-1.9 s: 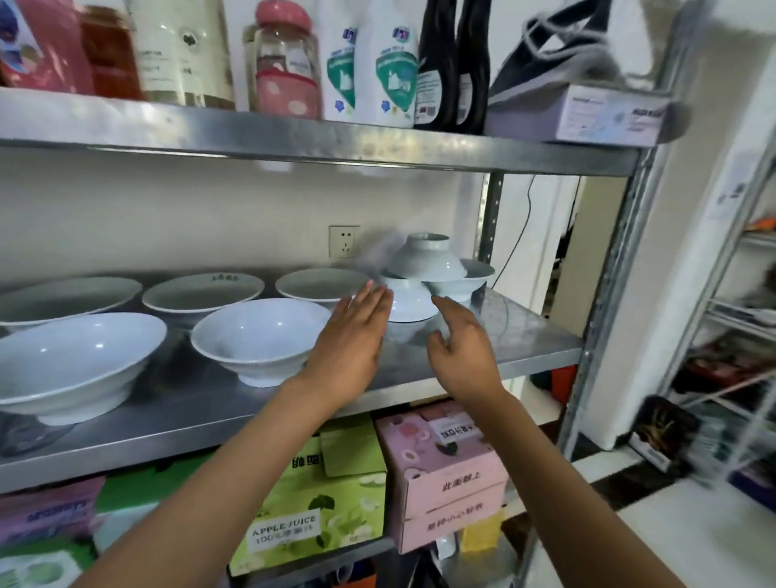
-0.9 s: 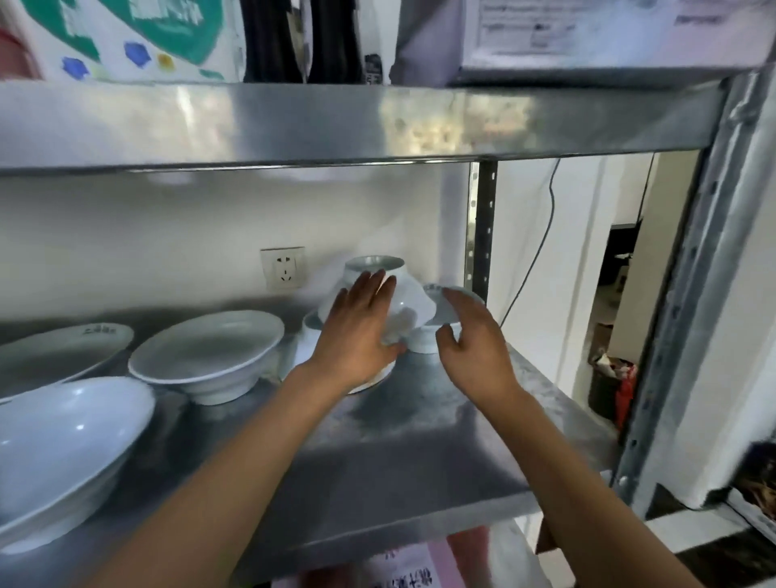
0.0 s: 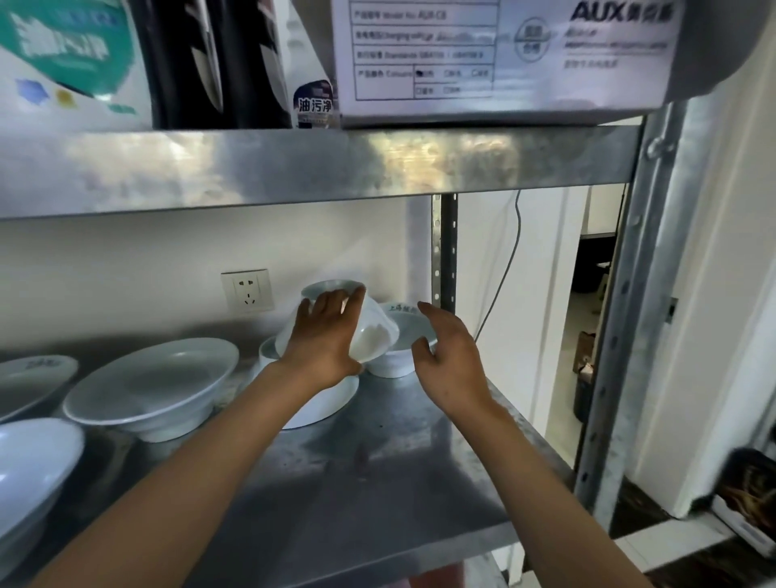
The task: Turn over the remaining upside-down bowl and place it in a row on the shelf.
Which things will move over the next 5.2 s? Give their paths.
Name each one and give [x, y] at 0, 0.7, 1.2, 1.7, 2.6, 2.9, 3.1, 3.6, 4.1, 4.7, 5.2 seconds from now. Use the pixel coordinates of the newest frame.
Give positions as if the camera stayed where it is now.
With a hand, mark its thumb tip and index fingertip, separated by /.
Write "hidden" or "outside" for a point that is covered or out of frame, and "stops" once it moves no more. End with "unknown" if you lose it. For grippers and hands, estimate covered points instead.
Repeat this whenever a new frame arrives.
white ceramic bowl: [352, 321] [345, 313] [350, 325] [355, 388] [448, 417] [455, 424] stops
white ceramic bowl with blue lettering: [309, 388] [309, 388] [309, 388] [309, 388] [309, 388] [309, 388] [298, 381] [295, 421] [254, 443] [235, 449] [232, 435]
left hand: [363, 366]/[361, 281] [331, 394]/[318, 305] [273, 366]/[268, 325] [273, 372]/[279, 350] [347, 393]/[345, 364] [314, 375]/[300, 342] [303, 376]/[292, 349] [299, 393]/[298, 388] [225, 424]/[221, 423] [193, 505]/[197, 505] [97, 511]/[100, 467]
right hand: [422, 337]/[421, 301] [388, 313]/[377, 309] [384, 305]/[367, 285] [358, 411]/[347, 390] [463, 467]/[443, 446] [419, 403]/[415, 375] [378, 396]/[382, 366] [341, 396]/[337, 369] [328, 453]/[321, 428] [266, 469]/[256, 429] [245, 489]/[216, 464]

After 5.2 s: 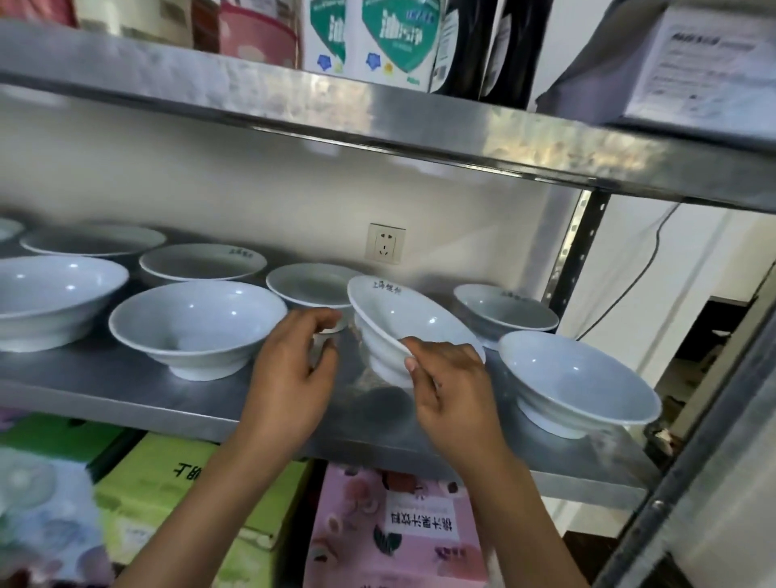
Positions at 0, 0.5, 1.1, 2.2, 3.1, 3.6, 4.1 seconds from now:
white ceramic bowl: [576, 383] [576, 383] [576, 383] [579, 378] [520, 272] [506, 288] [511, 300]
white ceramic bowl with blue lettering: [410, 330] [405, 341] [419, 349] [419, 349] [419, 349] [419, 349] [427, 351]
left hand: [329, 343]/[340, 315] [356, 365]/[358, 307] [405, 391]/[397, 322] [474, 393]/[472, 392] [422, 402]/[420, 388] [434, 394]/[405, 374] [440, 385]/[421, 372]
right hand: [414, 367]/[398, 344] [417, 391]/[396, 371] [450, 398]/[435, 363] [571, 405]/[580, 406] [536, 279]/[536, 280] [529, 290]/[528, 295] [521, 308]/[514, 317]

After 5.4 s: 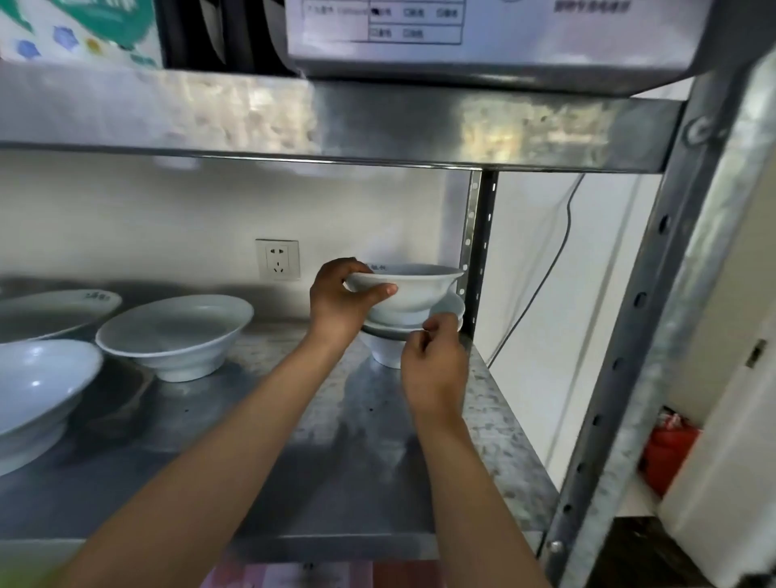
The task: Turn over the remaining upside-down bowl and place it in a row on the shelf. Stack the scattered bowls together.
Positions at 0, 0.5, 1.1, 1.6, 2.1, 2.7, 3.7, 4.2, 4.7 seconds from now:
white ceramic bowl with blue lettering: [404, 291] [412, 299] [429, 293] stops
white ceramic bowl: [176, 333] [176, 333] [176, 333] [176, 333] [176, 333] [178, 339] [99, 271] [33, 283] [19, 317]
white ceramic bowl: [36, 394] [36, 394] [36, 394] [36, 394] [36, 394] [15, 402] outside outside outside
left hand: [396, 286]/[375, 278] [397, 312]/[381, 306] [319, 338]/[328, 307] [93, 380]/[104, 331] outside outside outside outside outside
right hand: [422, 332]/[425, 326] [421, 331]/[425, 314] [377, 344]/[378, 322] [216, 340]/[219, 308] [142, 350]/[169, 324] [165, 364]/[199, 349] [77, 294]/[114, 286] [22, 293]/[57, 281] [10, 319]/[45, 304]

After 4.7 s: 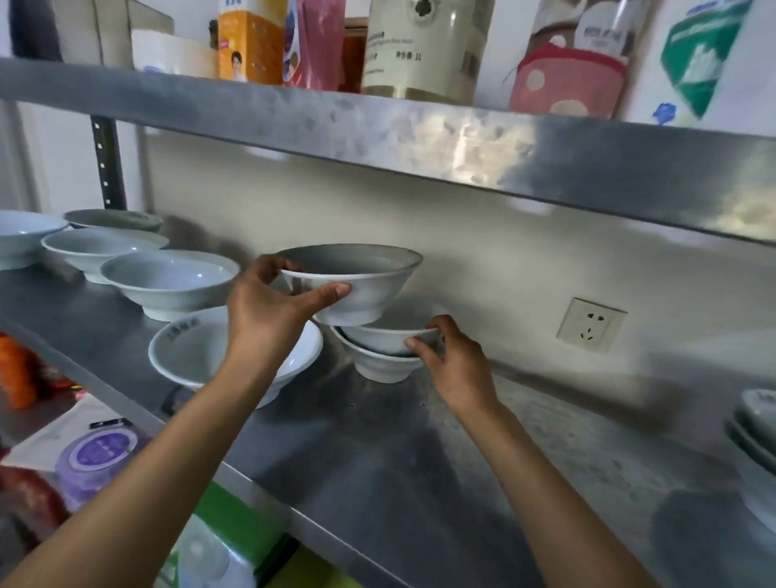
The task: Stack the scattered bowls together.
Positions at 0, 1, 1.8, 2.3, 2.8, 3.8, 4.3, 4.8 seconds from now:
white ceramic bowl: [348, 279] [393, 308] stops
white ceramic bowl with blue lettering: [212, 353] [212, 353] [212, 353] [212, 353] [212, 353] [220, 321] [263, 258] [292, 263]
white ceramic bowl: [171, 281] [171, 281] [171, 281] [171, 281] [171, 281] [171, 281] [171, 281] [149, 279]
left hand: [346, 283]/[302, 273] [403, 323]/[362, 306] [362, 339]/[352, 303] [192, 347]/[199, 317] [128, 369]/[138, 318] [113, 296]/[104, 258] [118, 289]/[112, 272] [100, 288]/[83, 275]
right hand: [410, 338]/[428, 329] [458, 353]/[466, 336] [382, 368]/[381, 348] [251, 403]/[282, 353] [153, 390]/[204, 365] [125, 346]/[135, 338] [176, 257]/[200, 257] [218, 252]/[245, 250]

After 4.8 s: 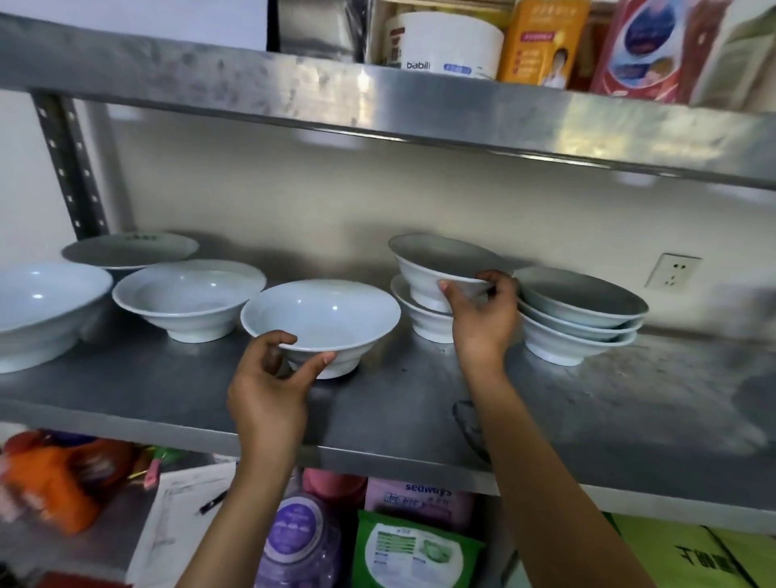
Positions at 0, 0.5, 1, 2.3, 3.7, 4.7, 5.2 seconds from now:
white ceramic bowl with blue lettering: [449, 270] [451, 289] [449, 290] [442, 297] stops
white ceramic bowl: [321, 324] [324, 291] [366, 258] [451, 273] [370, 260] stops
white ceramic bowl: [189, 297] [189, 297] [189, 297] [189, 297] [189, 297] [189, 297] [158, 297]
left hand: [331, 354]/[296, 342] [330, 326]/[297, 309] [365, 278]/[337, 269] [457, 293]/[432, 292] [16, 337]/[8, 311] outside outside
right hand: [444, 279]/[477, 272] [433, 297]/[462, 287] [466, 327]/[473, 299] [483, 337]/[482, 314] [173, 326]/[177, 300] [166, 324]/[190, 305] [166, 320]/[179, 304]

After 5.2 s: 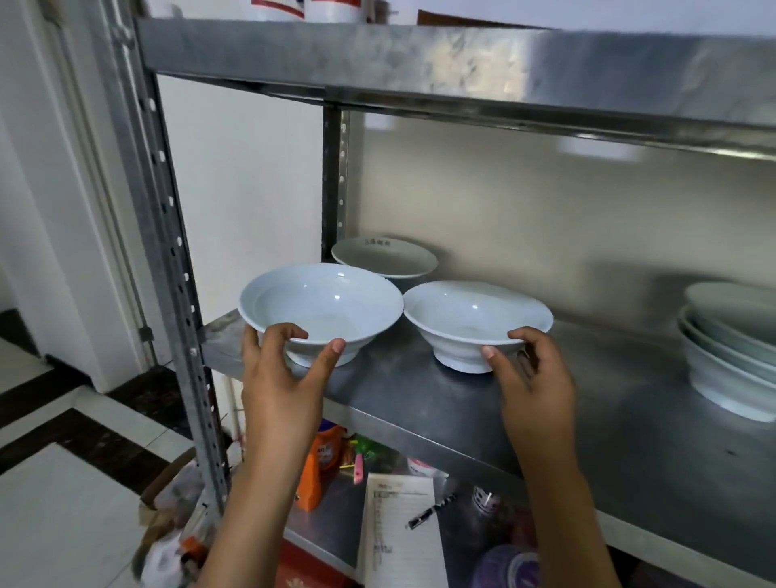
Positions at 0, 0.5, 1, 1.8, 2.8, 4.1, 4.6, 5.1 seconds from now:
white ceramic bowl: [477, 323] [466, 223] [389, 247] [396, 256] stops
white ceramic bowl: [321, 310] [328, 313] [334, 311] [330, 311] [370, 221] [387, 237] [385, 234] [372, 225]
left hand: [339, 340]/[310, 331] [334, 354]/[300, 332] [329, 364]/[296, 333] [332, 354]/[299, 332] [365, 230]/[330, 224] [377, 261]/[350, 231] [372, 265]/[364, 234] [366, 255]/[354, 231]
right hand: [487, 349]/[504, 335] [480, 232]/[501, 220] [405, 244]/[418, 238] [423, 290]/[431, 256] [427, 307]/[443, 284] [421, 306]/[428, 289] [436, 229]/[444, 218] [411, 233]/[410, 238]

